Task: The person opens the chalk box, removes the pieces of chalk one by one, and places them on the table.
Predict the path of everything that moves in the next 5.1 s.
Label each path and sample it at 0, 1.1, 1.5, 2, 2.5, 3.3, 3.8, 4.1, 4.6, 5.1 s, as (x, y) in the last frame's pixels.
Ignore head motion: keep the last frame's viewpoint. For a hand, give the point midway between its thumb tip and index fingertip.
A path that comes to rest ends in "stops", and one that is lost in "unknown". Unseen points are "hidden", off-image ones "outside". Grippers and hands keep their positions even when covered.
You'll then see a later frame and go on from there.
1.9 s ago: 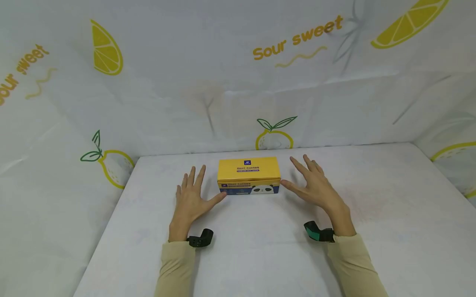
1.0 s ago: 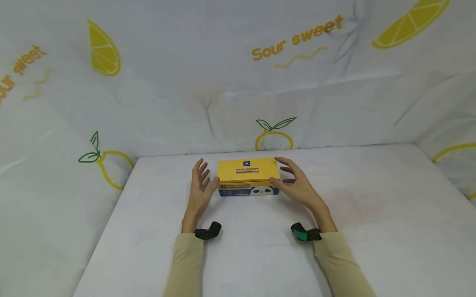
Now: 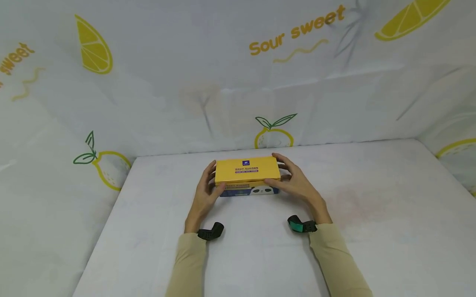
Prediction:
right hand: (275, 168) (273, 168) (274, 164) (281, 165) (286, 167) (282, 164) (281, 165) (278, 166) (277, 168) (277, 171)

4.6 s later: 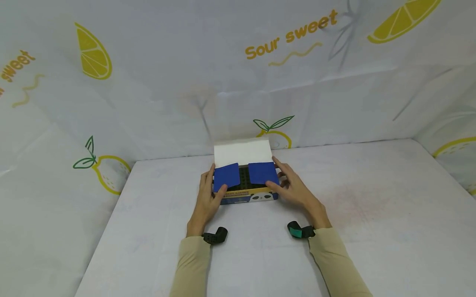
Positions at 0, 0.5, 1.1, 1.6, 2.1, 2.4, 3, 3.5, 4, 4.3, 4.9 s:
left hand: (226, 173) (226, 174) (235, 168) (240, 172) (217, 170) (211, 179) (224, 179) stops
right hand: (275, 170) (275, 172) (275, 172) (275, 172) (275, 172) (275, 171) (275, 171) (276, 172) (264, 171) (260, 169) (290, 159)

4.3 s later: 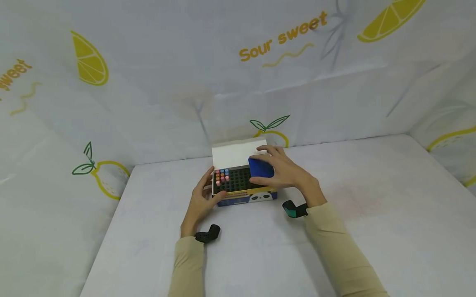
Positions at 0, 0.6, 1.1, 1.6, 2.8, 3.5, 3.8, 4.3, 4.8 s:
right hand: (257, 169) (287, 158) (295, 169) (280, 170) (267, 167) (255, 157) (237, 169) (233, 180) (232, 178)

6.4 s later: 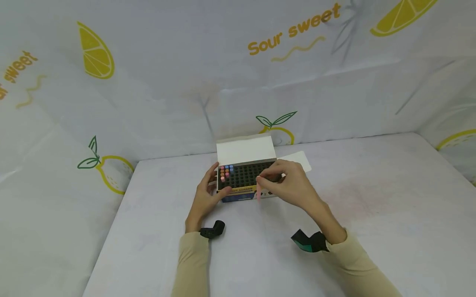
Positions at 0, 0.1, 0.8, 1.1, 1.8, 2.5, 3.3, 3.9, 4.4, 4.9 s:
pink chalk stick: (259, 190) (268, 196) (297, 217) (296, 215) (296, 214) stops
right hand: (264, 182) (273, 186) (299, 207) (298, 204) (296, 205) (290, 203) (253, 176) (242, 170) (237, 172) (236, 169)

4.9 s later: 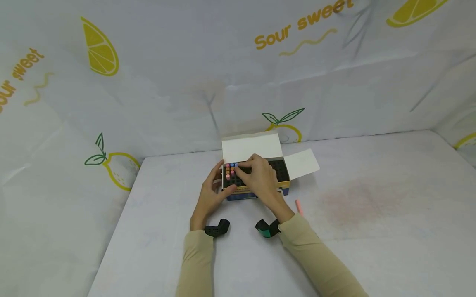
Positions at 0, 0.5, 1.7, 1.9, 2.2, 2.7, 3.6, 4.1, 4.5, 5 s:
blue chalk stick: (237, 167) (236, 165) (260, 176) (272, 182) (290, 192) (309, 211) stops
right hand: (242, 167) (240, 165) (265, 173) (279, 178) (295, 188) (312, 203) (311, 204) (310, 205) (308, 205) (302, 201)

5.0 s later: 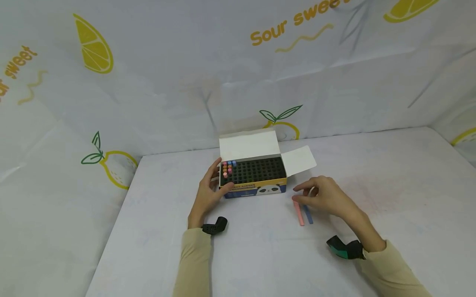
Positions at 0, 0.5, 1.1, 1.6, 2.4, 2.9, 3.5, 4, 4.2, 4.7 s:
right hand: (299, 199) (284, 189) (250, 166) (239, 161) (239, 165) (239, 162) (237, 156) (238, 150) (240, 151) (246, 163)

